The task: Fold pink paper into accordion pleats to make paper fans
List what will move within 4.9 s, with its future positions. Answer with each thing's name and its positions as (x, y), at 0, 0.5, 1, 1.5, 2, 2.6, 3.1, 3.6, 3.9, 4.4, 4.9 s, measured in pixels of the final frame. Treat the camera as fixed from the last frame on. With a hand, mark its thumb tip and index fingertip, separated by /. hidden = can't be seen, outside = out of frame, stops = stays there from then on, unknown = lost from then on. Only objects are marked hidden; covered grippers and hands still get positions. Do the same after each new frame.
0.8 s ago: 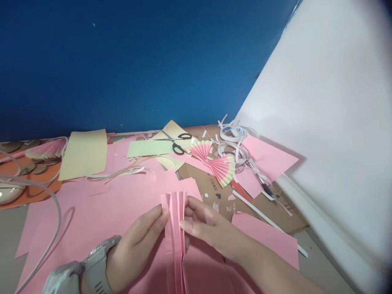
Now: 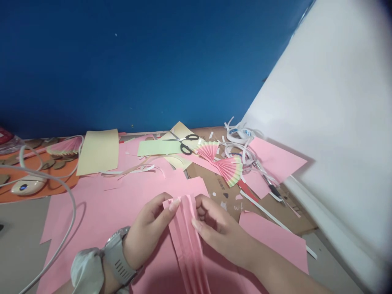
pleated pink paper with yellow-green edges: (190, 249) (194, 243) (188, 244) (188, 249) (205, 230) (201, 234) (202, 227) (184, 212) (185, 209) (186, 208) (188, 204)
left hand: (180, 201)/(178, 213) (182, 205)/(180, 206) (173, 198)/(171, 215) (179, 211)/(184, 207) (174, 199)/(179, 191) (193, 221)/(189, 196) (195, 243)/(206, 210) (180, 194)/(185, 201) (176, 192)/(184, 198) (170, 190)/(173, 206) (173, 203)/(168, 201)
right hand: (192, 220)/(191, 220) (195, 212)/(197, 210) (196, 224)/(204, 228) (197, 233)/(206, 243) (205, 201)/(208, 212) (211, 210)/(211, 220) (210, 195)/(212, 208) (192, 210)/(197, 227) (193, 202)/(199, 218) (199, 197)/(204, 213) (200, 198)/(212, 213)

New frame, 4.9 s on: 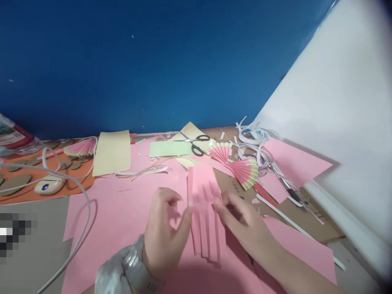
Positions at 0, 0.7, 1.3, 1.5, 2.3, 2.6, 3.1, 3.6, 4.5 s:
pleated pink paper with yellow-green edges: (206, 207) (204, 211) (202, 208) (204, 208) (207, 187) (205, 194) (206, 196) (189, 191) (183, 205)
left hand: (190, 207)/(185, 205) (202, 208)/(200, 218) (194, 213)/(196, 222) (185, 205)/(190, 200) (170, 182)/(168, 199) (172, 183)/(171, 198) (166, 186)/(171, 204) (150, 179)/(149, 184) (155, 205)/(151, 210)
right hand: (217, 202)/(231, 218) (217, 222)/(219, 231) (218, 203)/(217, 178) (223, 192)/(219, 175) (241, 164)/(236, 177) (233, 167)/(240, 184) (228, 174)/(223, 171) (207, 229)/(198, 197) (211, 182)/(211, 188)

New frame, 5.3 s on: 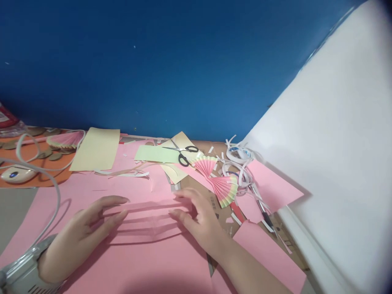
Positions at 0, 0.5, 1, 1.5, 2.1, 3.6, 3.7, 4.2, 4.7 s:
pleated pink paper with yellow-green edges: (152, 219) (146, 227) (147, 227) (150, 228) (148, 231) (151, 217) (151, 217) (151, 221) (151, 221)
left hand: (123, 214)/(124, 201) (123, 216)/(127, 209) (130, 221)/(128, 218) (136, 232)/(139, 223) (137, 232)/(139, 223) (134, 229)/(136, 215) (135, 230)/(136, 217) (135, 232)/(138, 222) (133, 228)/(136, 224)
right hand: (175, 209)/(173, 196) (162, 225)/(163, 217) (163, 223)/(165, 225) (163, 222)/(165, 228) (158, 237)/(160, 232) (173, 213)/(169, 220) (173, 215)/(168, 221) (162, 240)/(166, 228) (174, 222)/(169, 224)

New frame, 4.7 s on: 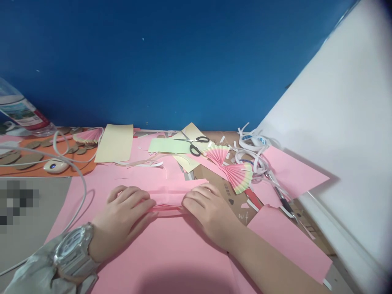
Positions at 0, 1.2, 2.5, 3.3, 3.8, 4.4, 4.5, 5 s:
pleated pink paper with yellow-green edges: (168, 204) (166, 203) (170, 194) (170, 193) (168, 198) (169, 194) (169, 189) (168, 185)
left hand: (152, 210)/(155, 207) (151, 207)/(159, 204) (152, 209)/(159, 202) (150, 210)/(155, 210) (153, 212)/(160, 211) (146, 208)/(147, 211) (144, 204)/(147, 205) (144, 196)/(143, 198)
right hand: (189, 206)/(185, 207) (186, 205)/(178, 203) (184, 205)/(180, 203) (191, 206)/(184, 207) (184, 212)/(179, 213) (200, 205)/(193, 210) (202, 200)/(195, 203) (199, 192)/(194, 194)

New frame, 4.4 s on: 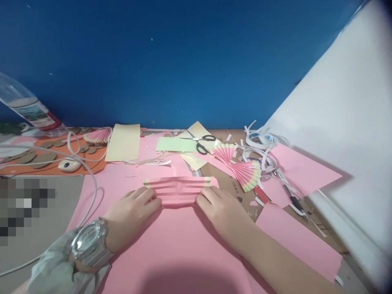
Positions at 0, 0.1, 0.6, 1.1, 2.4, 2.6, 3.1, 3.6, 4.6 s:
pleated pink paper with yellow-green edges: (178, 192) (178, 187) (177, 182) (181, 194) (179, 185) (177, 189) (175, 199) (179, 195) (181, 197)
left hand: (156, 205)/(158, 207) (155, 201)/(157, 202) (154, 194)/(153, 196) (163, 207)/(169, 205) (158, 200)/(161, 198) (157, 206)/(164, 207) (127, 219)/(149, 208) (162, 212)/(175, 206) (169, 210)/(169, 216)
right hand: (209, 202)/(203, 207) (211, 198)/(204, 201) (208, 190)/(203, 192) (195, 212)/(193, 217) (207, 199)/(199, 199) (204, 204)/(199, 207) (216, 205)/(207, 207) (210, 202)/(206, 205) (202, 210)/(198, 212)

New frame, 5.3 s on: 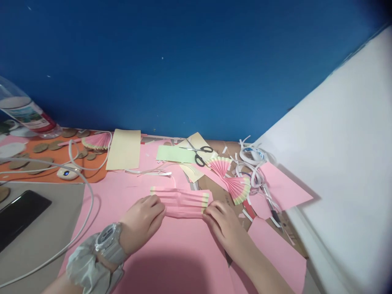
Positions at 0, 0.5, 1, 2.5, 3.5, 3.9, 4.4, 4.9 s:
pleated pink paper with yellow-green edges: (181, 203) (180, 204) (178, 202) (185, 204) (187, 212) (185, 220) (186, 217) (185, 226)
left hand: (164, 210)/(163, 219) (166, 213)/(165, 219) (164, 219)/(162, 219) (161, 210)/(156, 216) (153, 194)/(156, 188) (158, 196)/(155, 201) (157, 195)/(157, 191) (168, 218)/(169, 206)
right hand: (208, 213)/(207, 219) (192, 221)/(189, 215) (190, 221)/(186, 222) (199, 219)/(202, 224) (220, 200)/(214, 197) (214, 203)/(211, 210) (216, 203)/(213, 210) (210, 205)/(205, 210)

